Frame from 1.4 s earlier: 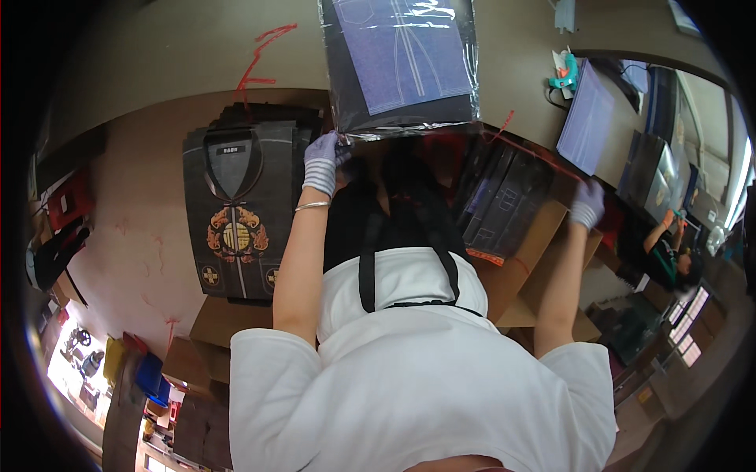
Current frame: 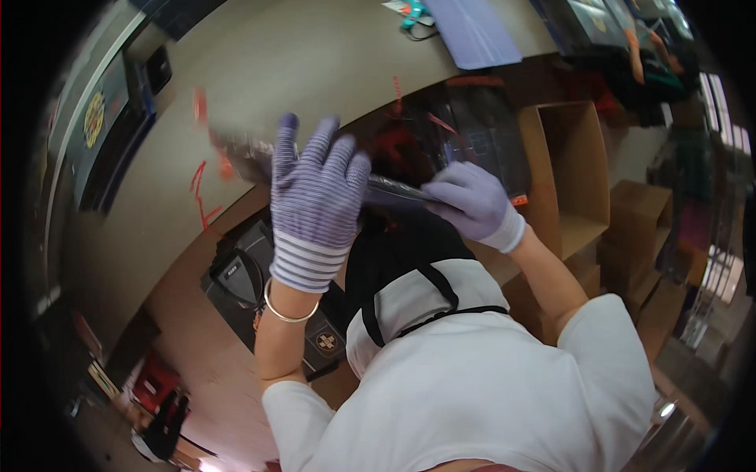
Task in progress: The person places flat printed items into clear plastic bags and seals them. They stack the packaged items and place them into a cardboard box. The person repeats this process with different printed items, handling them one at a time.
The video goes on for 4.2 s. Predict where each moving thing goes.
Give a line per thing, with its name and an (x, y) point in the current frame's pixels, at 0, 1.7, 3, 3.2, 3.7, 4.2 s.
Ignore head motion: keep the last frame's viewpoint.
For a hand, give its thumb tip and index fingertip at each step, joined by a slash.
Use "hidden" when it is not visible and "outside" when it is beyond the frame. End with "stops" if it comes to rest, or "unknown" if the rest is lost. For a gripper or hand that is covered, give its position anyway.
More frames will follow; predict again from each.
bagged dark paper garment with purple insert: (354, 179) (464, 142) (506, 103) (499, 68) hidden hidden
stack of bagged paper garments with orange headers: (478, 142) (473, 156) (524, 166) (519, 155) (470, 99) (471, 98)
left hand: (353, 180)/(364, 156) (446, 160)/(426, 160) (474, 194)/(463, 182) (452, 180)/(442, 167) (432, 148)/(427, 132) (436, 147)/(427, 128)
right hand: (438, 206)/(431, 192) (507, 115)/(500, 118) (548, 192)/(552, 178) (549, 192)/(552, 177) (507, 141)/(504, 122) (507, 134)/(504, 114)

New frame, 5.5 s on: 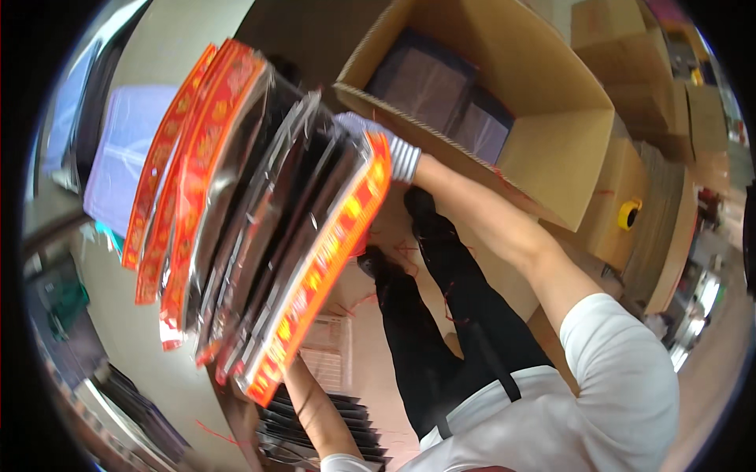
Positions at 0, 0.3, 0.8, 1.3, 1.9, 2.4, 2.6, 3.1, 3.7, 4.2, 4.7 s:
bagged dark paper garment with purple insert: hidden hidden hidden (515, 117) (507, 128) (497, 125) (503, 119) (496, 121) (499, 123) (499, 123) hidden
stack of bagged paper garments with orange headers: (266, 218) (497, 35) (599, 71) (515, 117) (507, 128) (497, 125) (503, 119) (496, 121) (499, 123) (499, 123) hidden
left hand: (265, 300)/(257, 292) (221, 283)/(203, 264) (489, 50)/(469, 41) (467, 86)/(450, 93) (472, 101)/(450, 114) (464, 118)/(443, 107) (466, 125)/(446, 103) (428, 96)/(419, 97) (480, 171)/(488, 162) (492, 332)/(486, 319) outside
right hand: (343, 153)/(335, 129) (462, 136)/(466, 88) (605, 140)/(594, 125) (539, 146)/(547, 157) (536, 147)/(546, 157) (502, 169)/(512, 165) (501, 182)/(499, 186) (477, 187)/(475, 190) (431, 161)/(427, 160) (519, 329)/(502, 324) (396, 350)/(389, 336)

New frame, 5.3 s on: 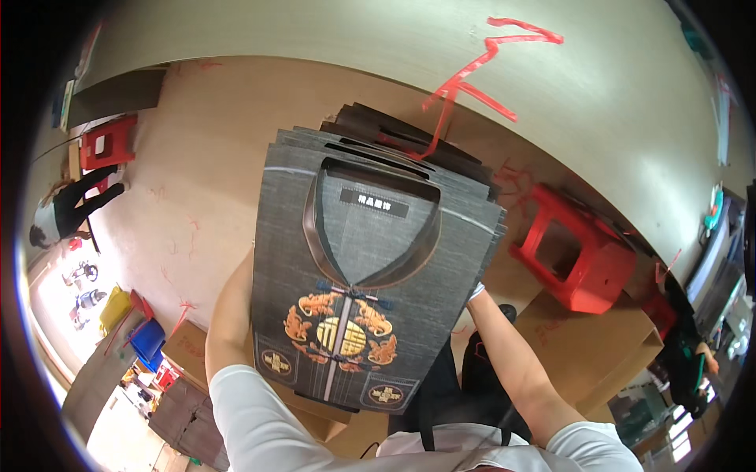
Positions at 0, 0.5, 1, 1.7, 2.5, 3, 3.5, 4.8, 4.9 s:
stack of dark paper shirts with gold emblems: (360, 271) (363, 283) (311, 283) (396, 135) (383, 52) (677, 94) (653, 79) stops
dark paper shirt with gold emblem: (348, 301) (352, 308) (309, 328) (425, 144) (387, 39) hidden hidden hidden hidden
right hand: (449, 240)/(435, 238) (444, 255)/(429, 252) (379, 235)/(367, 226) (542, 108)/(517, 99) (522, 78)/(510, 73) unknown

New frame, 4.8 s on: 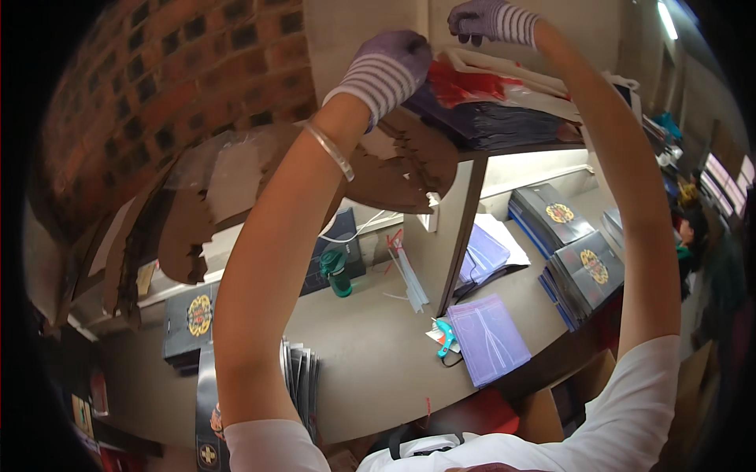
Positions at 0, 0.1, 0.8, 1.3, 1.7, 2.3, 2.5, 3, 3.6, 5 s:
bundle of clear plastic bags with red edges: (502, 67) (502, 67) (501, 69) (524, 75) (559, 109) (422, 379) (386, 394) stops
left hand: (423, 52)/(418, 43) (431, 54)/(429, 43) (444, 96)/(452, 76) (443, 104)/(451, 76) (497, 169)/(500, 148) (398, 389)/(396, 378) (371, 408)/(365, 401) (395, 408)/(385, 401) (394, 393)/(392, 390) (384, 399)/(385, 396)
right hand: (463, 38)/(458, 33) (484, 39)/(477, 33) (553, 89)/(541, 73) (603, 100)/(590, 72) (621, 156)/(613, 139) (480, 396)/(474, 394) (453, 402)/(438, 401) (416, 373)/(419, 363) (418, 396)/(418, 374) (392, 376)/(396, 366)

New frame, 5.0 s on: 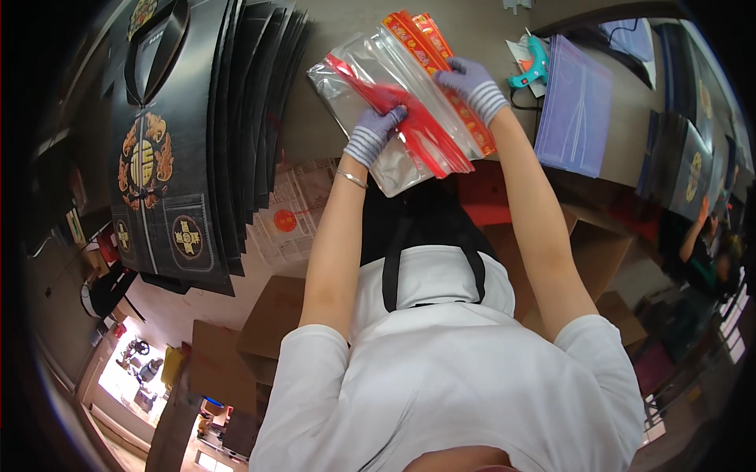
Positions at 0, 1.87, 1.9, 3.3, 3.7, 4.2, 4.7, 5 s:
bundle of clear plastic bags with red edges: (399, 104) (358, 140) (360, 139) (415, 45) (410, 45) stops
dark paper shirt with gold emblem: (151, 159) (151, 159) (151, 159) (151, 159) (151, 159) (140, 176) (239, 48) (587, 217)
clear plastic bag with orange header: hidden hidden hidden (411, 45) (406, 46) (375, 61) (402, 60) (414, 59)
left hand: (402, 109)/(404, 104) (327, 182)/(329, 191) (327, 182)/(329, 191) (408, 133)/(404, 126) (392, 146)/(394, 140) (215, 262)/(192, 251) (449, 445)/outside (387, 132)/(392, 123)
right hand: (430, 80)/(439, 66) (414, 104)/(429, 86) (413, 105)/(429, 86) outside (439, 118)/(428, 84) (345, 205)/(332, 183) (374, 201)/(390, 161) (567, 287)/(575, 277)

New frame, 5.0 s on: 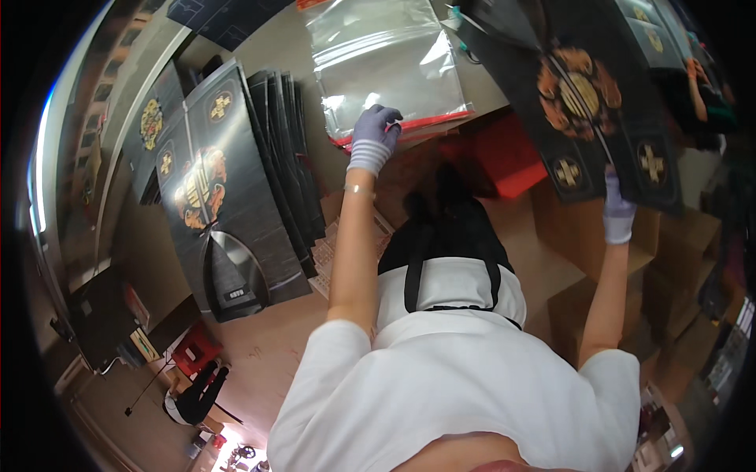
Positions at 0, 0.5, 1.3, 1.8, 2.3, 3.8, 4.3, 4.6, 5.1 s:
dark paper shirt with gold emblem: (576, 94) (544, 163) (505, 202) (513, 172) (511, 176) (456, 160) (440, 133) (440, 99) (402, 64)
clear plastic bag with orange header: (387, 65) (380, 59) (391, 49) (387, 67) (394, 71) (417, 88) (426, 123) (439, 106) (399, 64)
left hand: (397, 126)/(397, 117) (405, 100)/(404, 105) (402, 90)/(392, 86) (382, 128)/(377, 124) (379, 132)/(376, 129) (393, 159)/(391, 158) (416, 234)/(419, 231) (432, 221)/(435, 215) (406, 139)/(411, 138)
right hand: (611, 173)/(611, 162) (568, 240)/(576, 234) (568, 244)/(566, 225) (558, 222)/(560, 208) (553, 230)/(555, 218) (509, 114)/(510, 110) (521, 183)/(517, 176) (543, 111)/(537, 101) (471, 152)/(465, 148)

